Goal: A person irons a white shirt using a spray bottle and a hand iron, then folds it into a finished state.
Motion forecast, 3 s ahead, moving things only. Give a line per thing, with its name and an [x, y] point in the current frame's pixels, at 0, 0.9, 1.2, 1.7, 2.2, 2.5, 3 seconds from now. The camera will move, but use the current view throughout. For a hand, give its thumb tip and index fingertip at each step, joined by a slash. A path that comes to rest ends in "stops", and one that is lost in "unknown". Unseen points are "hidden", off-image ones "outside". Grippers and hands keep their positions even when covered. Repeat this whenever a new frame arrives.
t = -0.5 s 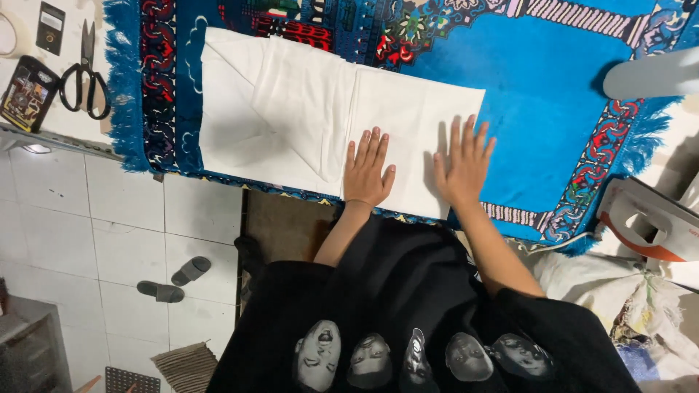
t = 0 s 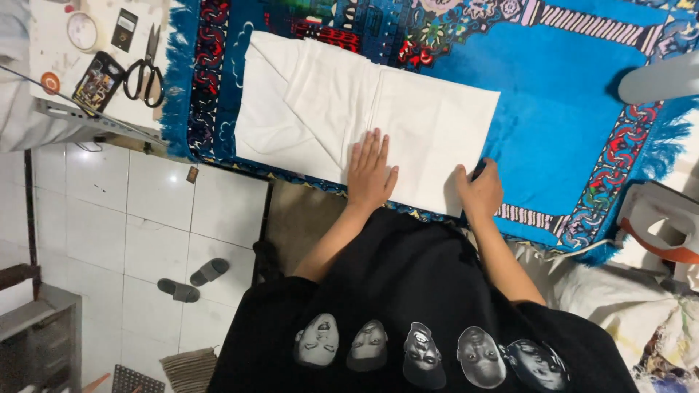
folded white shirt: [366, 123] [474, 162] [423, 140] [407, 138] [409, 142] [404, 139] [404, 139]
left hand: [397, 166]/[388, 136] [481, 192]/[477, 170] [386, 115]/[398, 111] [367, 133]/[374, 131] [365, 141]/[347, 111] [396, 113]/[393, 78] [380, 115]/[375, 83]
right hand: [457, 169]/[484, 161] [576, 192]/[590, 187] [373, 195]/[372, 171] [425, 160]/[446, 132] [421, 163]/[437, 134] [442, 120]/[468, 97] [445, 132]/[473, 109]

